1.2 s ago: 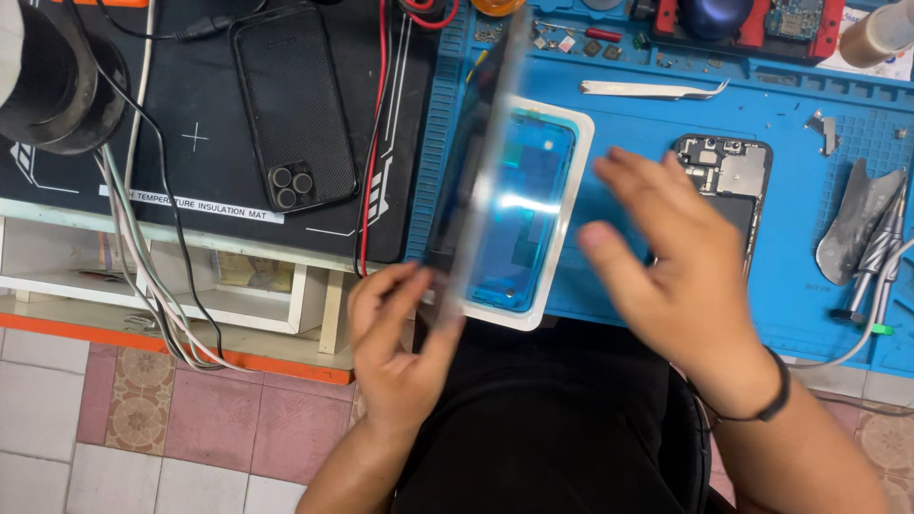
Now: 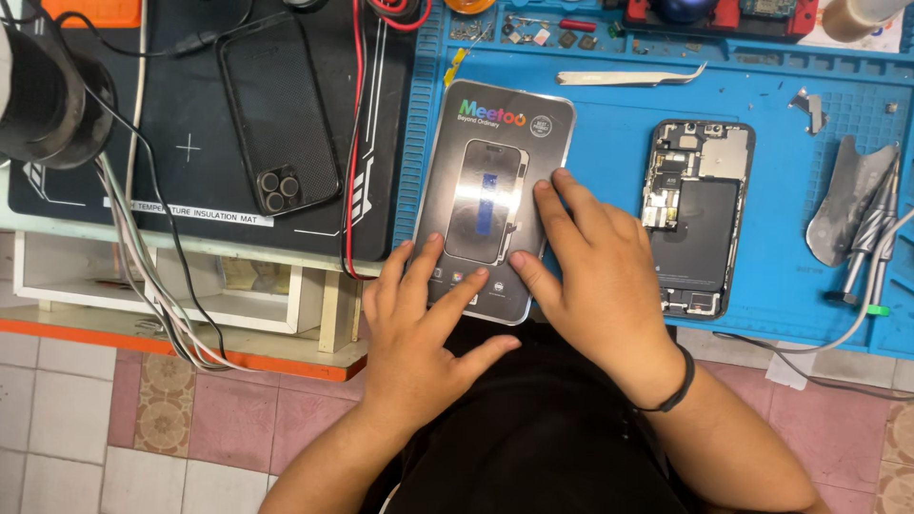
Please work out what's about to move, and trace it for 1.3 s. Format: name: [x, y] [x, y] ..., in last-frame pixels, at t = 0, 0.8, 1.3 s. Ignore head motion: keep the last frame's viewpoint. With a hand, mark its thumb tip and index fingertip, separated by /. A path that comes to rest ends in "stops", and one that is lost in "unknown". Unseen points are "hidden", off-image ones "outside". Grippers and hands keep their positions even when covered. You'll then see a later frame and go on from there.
Meetoo phone screen box: [490, 201] [514, 232] [511, 254]
left hand: [505, 332]/[481, 274] [515, 340]/[483, 304] [480, 251]/[421, 172]
right hand: [517, 260]/[543, 192] [561, 299]/[553, 275] [569, 286]/[561, 284]

